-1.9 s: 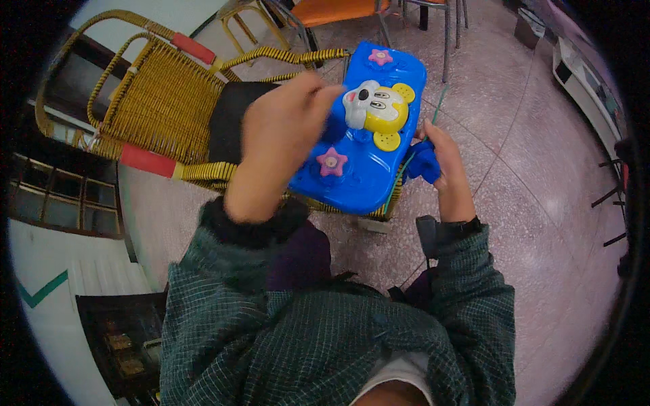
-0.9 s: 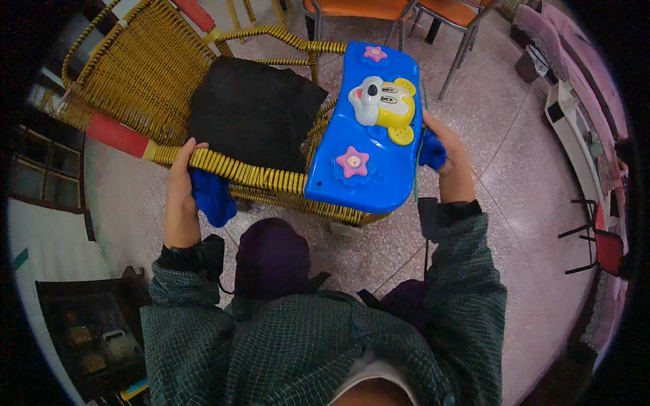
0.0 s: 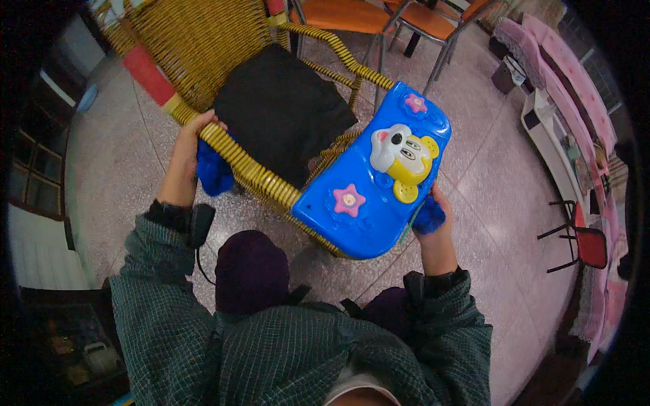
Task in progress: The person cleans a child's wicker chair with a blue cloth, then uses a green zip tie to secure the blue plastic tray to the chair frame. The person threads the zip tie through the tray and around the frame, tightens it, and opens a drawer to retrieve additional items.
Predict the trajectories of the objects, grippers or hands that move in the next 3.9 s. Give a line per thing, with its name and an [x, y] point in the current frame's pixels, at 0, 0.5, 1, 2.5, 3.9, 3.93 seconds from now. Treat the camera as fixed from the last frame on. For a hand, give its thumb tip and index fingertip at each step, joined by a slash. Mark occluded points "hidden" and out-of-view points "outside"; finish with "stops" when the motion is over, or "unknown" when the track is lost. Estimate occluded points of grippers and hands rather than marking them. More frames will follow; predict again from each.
yellow wicker child's chair: [259, 101] [242, 103] stops
blue plastic tray with cartoon mouse: [378, 171] [309, 173] [307, 178] stops
blue cloth: [429, 215] [361, 230] [389, 226] [290, 126] [348, 124] [348, 124]
blue cloth: [213, 168] [175, 139] [151, 143] [196, 124] [354, 133] [354, 133]
green zip tie: [421, 205] [354, 215] [400, 211] [419, 162] stops
left hand: [210, 108]/[214, 116] [177, 89]/[180, 95] [139, 93]/[146, 103] [167, 78]/[177, 59] [340, 147]/[357, 107] [335, 142]/[345, 98]
right hand: [432, 179]/[416, 169] [373, 190]/[358, 188] [415, 191]/[404, 202] [434, 147]/[426, 158] [439, 138]/[431, 142] [443, 139]/[435, 142]

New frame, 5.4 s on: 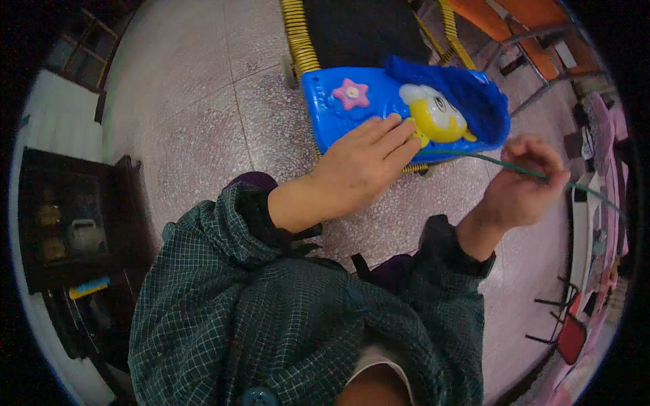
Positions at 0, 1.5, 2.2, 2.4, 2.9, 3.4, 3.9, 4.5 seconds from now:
blue plastic tray with cartoon mouse: [401, 112] [381, 115] [384, 116] [377, 115] [374, 111] [354, 103] [349, 96] [362, 102]
green zip tie: [528, 172] outside [348, 39] [362, 65] [419, 70] [419, 77] [410, 36] [377, 22]
left hand: [394, 172]/[416, 140] [329, 92]/[338, 85] [331, 93]/[342, 85] [326, 91]/[332, 85] [319, 96]/[320, 84] [327, 128]/[327, 105] [330, 138]/[322, 126] [345, 135]/[338, 128]
right hand: [565, 177]/[535, 142] [294, 9]/[300, 19] [333, 43]/[339, 45] [349, 65]/[351, 56] [400, 49]/[386, 59] [460, 74]/[425, 64] [435, 15]/[399, 27] outside/[373, 22]

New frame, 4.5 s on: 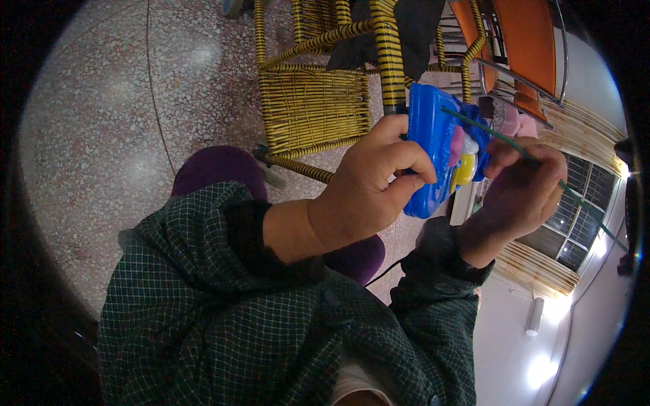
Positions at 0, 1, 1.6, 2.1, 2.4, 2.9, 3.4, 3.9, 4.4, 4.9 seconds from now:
blue plastic tray with cartoon mouse: [439, 148] [434, 148] [439, 157] [431, 155] [427, 153] stops
green zip tie: [538, 162] [540, 163] [534, 177] [528, 172] [526, 188] [516, 145] [513, 153] [519, 170] [523, 176] [513, 204]
left hand: [420, 182]/[423, 178] [418, 168]/[410, 118] [420, 174]/[421, 162] [427, 178]/[413, 166] [421, 178]/[410, 164] [418, 179]/[416, 160] [416, 177]/[414, 159] [414, 176]/[412, 157] [417, 169]/[413, 157] [412, 169]/[410, 156]
right hand: [563, 170]/[531, 146] [531, 146]/[509, 128] [536, 165]/[510, 143] [528, 158]/[498, 139] [514, 170]/[488, 141] [511, 135]/[481, 127] [507, 131]/[475, 128] [501, 136]/[472, 128] [498, 141]/[475, 131] [489, 162]/[465, 142]

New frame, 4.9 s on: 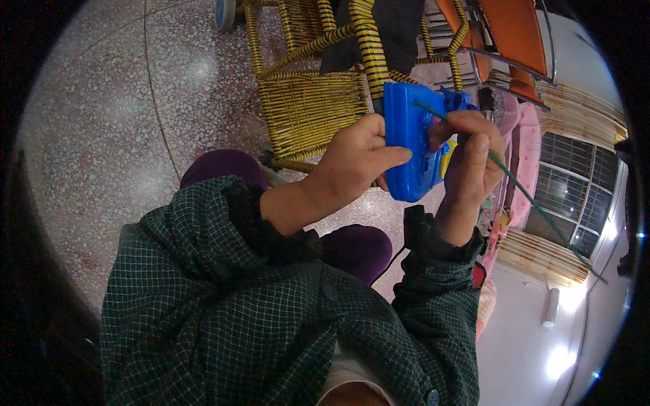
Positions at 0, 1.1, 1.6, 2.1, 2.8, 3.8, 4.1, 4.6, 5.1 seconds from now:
blue plastic tray with cartoon mouse: [416, 140] [416, 142] [414, 143] [434, 143] [429, 141] [434, 129] [432, 123] [428, 124] [429, 136]
green zip tie: [508, 175] [508, 138] [505, 133] [523, 139] [525, 138] [529, 138] [532, 131] [533, 129] [529, 150]
left hand: [404, 153]/[402, 142] [407, 156]/[405, 139] [408, 161]/[407, 143] [423, 176]/[411, 160] [419, 176]/[405, 160] [418, 165]/[416, 139] [417, 160]/[407, 140] [409, 158]/[391, 133] [408, 169]/[396, 143]
right hand: [476, 134]/[452, 119] [486, 89]/[444, 109] [473, 90]/[441, 110] [519, 101]/[483, 108] [518, 98]/[484, 111] [507, 93]/[469, 103] [508, 85]/[471, 95] [500, 84]/[471, 99] [504, 109]/[474, 119]

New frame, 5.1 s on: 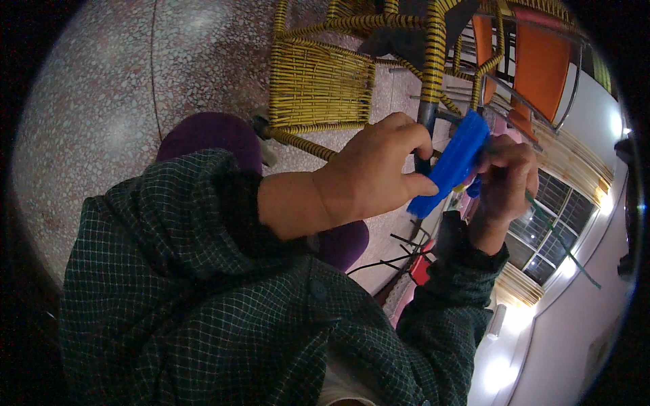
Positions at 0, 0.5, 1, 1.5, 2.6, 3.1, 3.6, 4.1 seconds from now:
blue plastic tray with cartoon mouse: [454, 162] [454, 159] [456, 155] [442, 157] [435, 162] [434, 163] [425, 158] [425, 158]
green zip tie: [535, 205] [535, 203] [538, 199] [528, 179] [525, 190] [503, 199] [507, 173] [509, 172]
left hand: [424, 186]/[421, 158] [424, 186]/[420, 160] [423, 182]/[419, 158] [422, 179]/[422, 148] [414, 128]/[422, 125] [413, 126]/[417, 120] [408, 120]/[412, 108] [401, 111]/[401, 101]
right hand: [528, 166]/[496, 160] [529, 162]/[495, 153] [532, 155]/[496, 147] [505, 134]/[479, 142] [503, 155]/[486, 146] [490, 173]/[478, 156] [475, 137]/[460, 131] [474, 132]/[456, 126]

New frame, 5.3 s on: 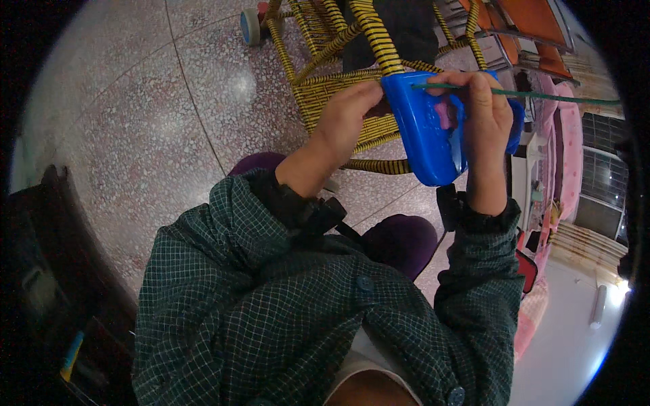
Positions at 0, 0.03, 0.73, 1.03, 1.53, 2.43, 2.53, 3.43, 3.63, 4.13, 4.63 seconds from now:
green zip tie: [513, 93] [512, 93] [507, 86] [506, 84] [507, 81] [508, 84] [509, 85] [511, 89] [509, 89] stops
left hand: [379, 88]/[395, 90] [381, 90]/[396, 91] [389, 100]/[394, 93] [388, 101]/[389, 101] [392, 104]/[400, 104] [394, 105]/[403, 98] [393, 104]/[398, 97] [386, 98]/[391, 108] [391, 101]/[394, 98] stops
right hand: [481, 74]/[449, 77] [480, 73]/[449, 77] [472, 71]/[448, 77] [455, 72]/[441, 78] [464, 68]/[445, 77] [467, 68]/[449, 80] [469, 70]/[449, 79] [475, 74]/[453, 79] [475, 75]/[453, 80] [478, 73]/[451, 79] [444, 77]/[433, 79]

